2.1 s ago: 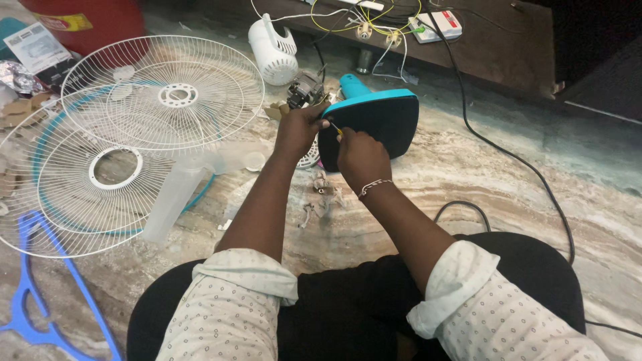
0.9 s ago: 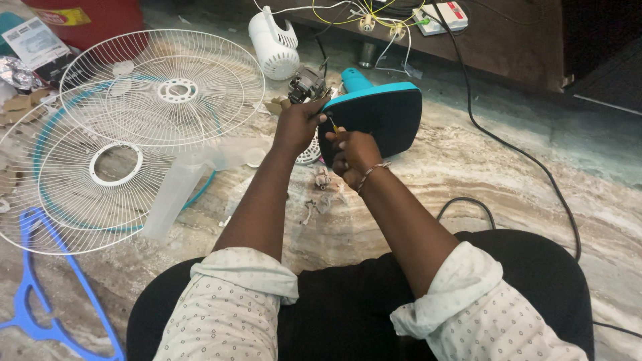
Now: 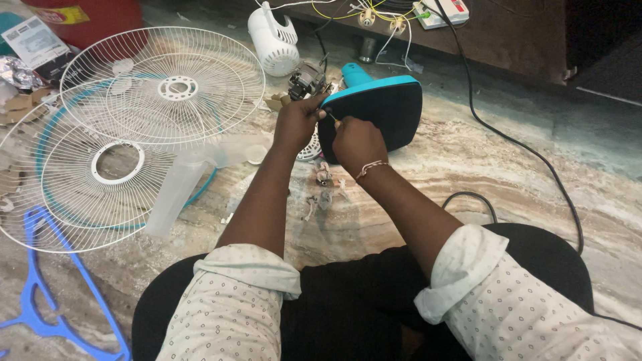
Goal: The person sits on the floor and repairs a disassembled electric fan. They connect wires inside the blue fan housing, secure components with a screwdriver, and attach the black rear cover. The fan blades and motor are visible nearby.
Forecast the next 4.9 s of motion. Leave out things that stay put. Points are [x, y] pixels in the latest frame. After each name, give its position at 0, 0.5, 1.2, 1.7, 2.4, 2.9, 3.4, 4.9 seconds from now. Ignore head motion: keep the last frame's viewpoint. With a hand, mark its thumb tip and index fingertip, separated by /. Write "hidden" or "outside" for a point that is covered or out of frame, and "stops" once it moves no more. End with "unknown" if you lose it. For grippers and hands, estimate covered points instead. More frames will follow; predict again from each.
yellow-handled screwdriver: [337, 122] [336, 121] [336, 124] [343, 136] [350, 173] hidden hidden hidden
left hand: [325, 113]/[327, 91] [325, 113]/[326, 91] [325, 114]/[326, 92] [325, 115]/[327, 90] [295, 176]/[298, 173] [286, 180]/[290, 174] [288, 180]/[281, 168] [285, 188]/[279, 190]
right hand: [338, 125]/[340, 131] [334, 124]/[342, 128] [341, 128]/[332, 130] [346, 135]/[343, 151] [355, 182]/[356, 168] [343, 179]/[343, 170] [339, 181]/[336, 174] [334, 186]/[319, 172]

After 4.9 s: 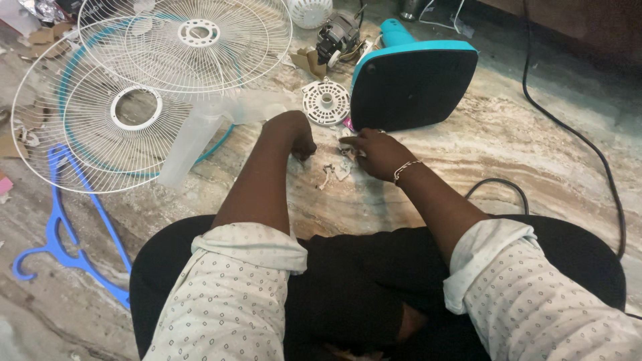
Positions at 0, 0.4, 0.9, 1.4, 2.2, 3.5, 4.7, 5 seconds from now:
teal fan base with black bottom cover: [411, 82] [411, 82] [411, 82] [411, 82] [411, 82] [409, 66] [377, 41] [378, 33]
small silver screw: hidden hidden [302, 109] [358, 97] [370, 94] hidden hidden hidden
left hand: [304, 157]/[298, 158] [306, 146]/[304, 141] [312, 122]/[308, 117] [356, 98]/[354, 95] [366, 94]/[370, 90] [351, 76]/[341, 71] [329, 84]/[318, 74] [321, 67]/[309, 56]
right hand: [357, 159]/[343, 142] [362, 145]/[360, 141] [360, 144]/[356, 135] [358, 108]/[357, 97] [376, 94]/[377, 88] [436, 96]/[442, 94] [420, 66]/[423, 64] [419, 62]/[422, 60]

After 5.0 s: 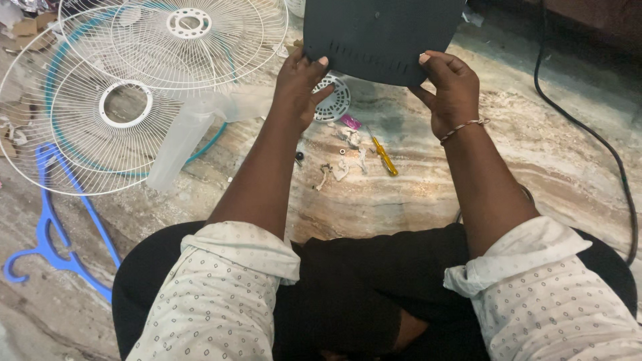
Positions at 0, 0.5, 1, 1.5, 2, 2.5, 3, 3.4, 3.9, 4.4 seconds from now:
teal fan base with black bottom cover: [381, 30] [366, 28] [376, 27] [413, 28] [411, 27] [413, 26] [415, 26] [425, 20] [423, 22] [418, 25]
left hand: [323, 65]/[310, 54] [369, 65]/[328, 49] [404, 69]/[365, 61] [419, 72]/[403, 61] [422, 72]/[406, 66] [424, 74]/[406, 66] [425, 76]/[407, 64] [425, 79]/[408, 62] [423, 80]/[406, 65] [416, 78]/[401, 64]
right hand: [423, 60]/[426, 58] [407, 62]/[407, 61] [419, 67]/[418, 66] [446, 81]/[441, 81] [435, 92]/[432, 91] [433, 92]/[432, 92] [432, 88]/[442, 89] [432, 83]/[437, 87] [424, 84]/[432, 89] [396, 136]/[402, 133]

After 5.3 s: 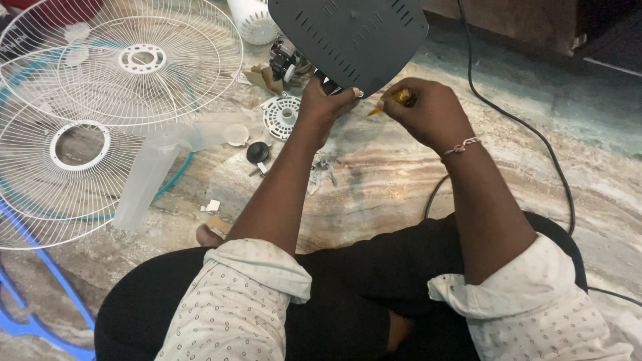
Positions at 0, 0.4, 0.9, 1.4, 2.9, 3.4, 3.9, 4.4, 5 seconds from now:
yellow-handled screwdriver: [389, 103] [389, 80] [386, 80] [383, 87] [381, 82] [385, 82] [391, 81] [380, 88] hidden
right hand: [380, 106]/[390, 101] [383, 80]/[393, 75] [382, 77]/[395, 72] [359, 91]/[373, 78] [371, 84]/[372, 55] [376, 82]/[382, 64] [376, 82]/[388, 67] [362, 92]/[379, 79] [371, 93]/[364, 70]

